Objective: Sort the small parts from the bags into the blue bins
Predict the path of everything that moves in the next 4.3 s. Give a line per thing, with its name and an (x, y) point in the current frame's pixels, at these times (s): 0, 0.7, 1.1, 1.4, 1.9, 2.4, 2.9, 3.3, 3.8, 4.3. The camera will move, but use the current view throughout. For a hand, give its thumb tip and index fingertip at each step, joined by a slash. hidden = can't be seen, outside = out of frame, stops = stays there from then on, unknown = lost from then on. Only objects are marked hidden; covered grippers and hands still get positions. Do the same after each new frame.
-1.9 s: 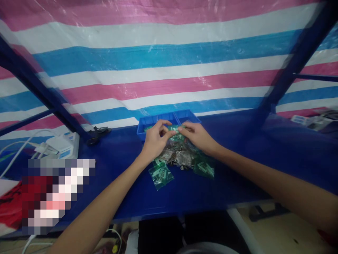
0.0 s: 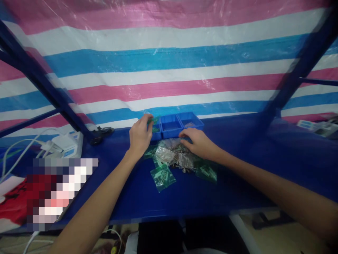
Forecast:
green bag of small parts: (154, 121) (150, 131) stops
small clear bag of parts: hidden (177, 142) (175, 138) (175, 134) (176, 131) (181, 130) (177, 132) (179, 133) (176, 132) (178, 128)
left hand: (153, 124)/(154, 118) (175, 142)/(174, 139) (171, 135)/(172, 137) (172, 131)/(171, 130) (174, 136)/(175, 125) (176, 138)/(180, 133) (174, 133)/(178, 130) (177, 140)/(183, 129) (173, 136)/(180, 130) (172, 136)/(174, 124)
right hand: (183, 140)/(180, 139) (184, 140)/(178, 137) (184, 141)/(176, 131) (181, 139)/(174, 130) (181, 135)/(179, 134) (179, 137)/(180, 126) (179, 137)/(178, 139) (180, 134)/(180, 139) (178, 135)/(177, 137) (186, 129)/(181, 128)

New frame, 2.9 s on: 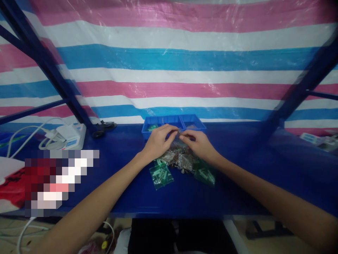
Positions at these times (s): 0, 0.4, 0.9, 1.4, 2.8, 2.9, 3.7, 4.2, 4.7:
small clear bag of parts: (179, 133) (181, 133) (178, 132) (181, 129) (190, 127) (190, 127) hidden hidden hidden
small clear bag of parts: hidden hidden hidden hidden (173, 136) (175, 135) (179, 132) stops
left hand: (176, 133)/(180, 130) (179, 140)/(185, 129) (175, 136)/(182, 131) (174, 136)/(176, 124) (169, 130)/(175, 129) (170, 130)/(175, 128) (178, 137)/(181, 130) (178, 137)/(181, 134) (180, 143)/(182, 131)
right hand: (180, 137)/(179, 139) (182, 134)/(182, 139) (180, 135)/(178, 137) (188, 130)/(184, 128) (182, 141)/(178, 135) (181, 142)/(177, 134) (184, 133)/(185, 137) (183, 132)/(182, 136) (185, 133)/(182, 135)

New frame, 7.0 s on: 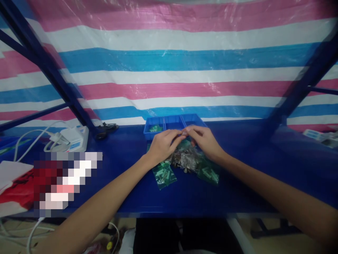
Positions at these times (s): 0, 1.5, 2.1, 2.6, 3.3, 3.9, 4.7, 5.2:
small clear bag of parts: (184, 133) (179, 132) (192, 121) (192, 126) (192, 126) (192, 126) (192, 126) hidden
small clear bag of parts: hidden hidden hidden hidden (188, 132) (181, 134) (183, 133) (187, 136)
left hand: (184, 139)/(184, 135) (181, 132)/(178, 133) (174, 133)/(176, 129) (176, 137)/(178, 136) (183, 143)/(186, 135) (178, 134)/(179, 131) (187, 145)/(184, 136) (189, 143)/(185, 136)
right hand: (186, 128)/(184, 136) (186, 132)/(182, 138) (195, 123)/(194, 117) (191, 142)/(191, 141) (194, 130)/(188, 130) (183, 140)/(180, 140) (185, 135)/(185, 141) (188, 135)/(192, 142)

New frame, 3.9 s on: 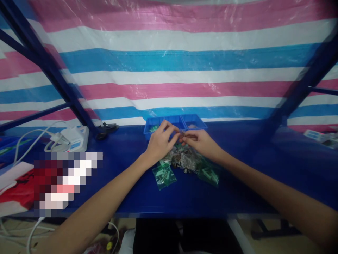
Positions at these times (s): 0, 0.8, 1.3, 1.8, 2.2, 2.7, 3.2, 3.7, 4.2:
small clear bag of parts: (181, 134) (183, 134) (187, 137) (183, 132) (182, 136) (183, 133) (183, 130) (192, 126) (192, 126)
left hand: (178, 134)/(179, 131) (187, 146)/(184, 137) (188, 144)/(185, 137) (180, 133)/(182, 134) (180, 132)/(180, 135) (183, 140)/(182, 131) (174, 130)/(175, 130) (175, 137)/(177, 135) (174, 138)/(177, 137)
right hand: (183, 140)/(180, 141) (185, 135)/(185, 142) (188, 136)/(192, 143) (185, 133)/(186, 136) (185, 135)/(184, 134) (187, 132)/(185, 129) (188, 129)/(191, 130) (183, 144)/(183, 143) (177, 167)/(173, 168)

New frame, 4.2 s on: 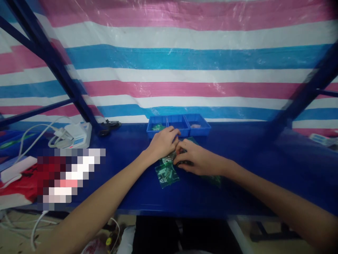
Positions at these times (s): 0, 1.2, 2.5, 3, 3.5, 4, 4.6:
left hand: (177, 137)/(180, 135) (175, 141)/(177, 139) (181, 140)/(180, 139) (186, 141)/(184, 141) (184, 137)/(184, 137) (184, 138)/(186, 135) (183, 136)/(189, 132)
right hand: (179, 166)/(175, 167) (182, 173)/(182, 171) (187, 142)/(188, 142) (188, 137)/(188, 140) (186, 140)/(187, 144) (188, 134)/(187, 139) (187, 135)/(188, 138)

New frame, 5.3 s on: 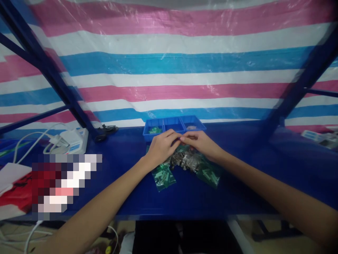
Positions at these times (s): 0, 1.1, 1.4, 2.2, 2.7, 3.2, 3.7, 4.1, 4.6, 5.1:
small dark metal part: (180, 139) (175, 127) (172, 126) stops
small clear bag of parts: hidden hidden (175, 144) (178, 139) (179, 136) (179, 137) (178, 136) (181, 131) (179, 134) (204, 121)
left hand: (181, 140)/(183, 138) (173, 143)/(172, 140) (173, 146)/(173, 140) (176, 138)/(177, 138) (176, 141)/(180, 132) (175, 142)/(181, 132) (175, 136)/(176, 137) (177, 140)/(178, 129) (176, 136)/(178, 135) (175, 138)/(178, 133)
right hand: (179, 138)/(180, 143) (178, 130)/(175, 130) (180, 143)/(178, 147) (180, 140)/(179, 140) (181, 138)/(182, 141) (180, 136)/(183, 142) (180, 134)/(180, 141) (182, 135)/(184, 140) (182, 135)/(182, 132) (199, 120)/(200, 116)

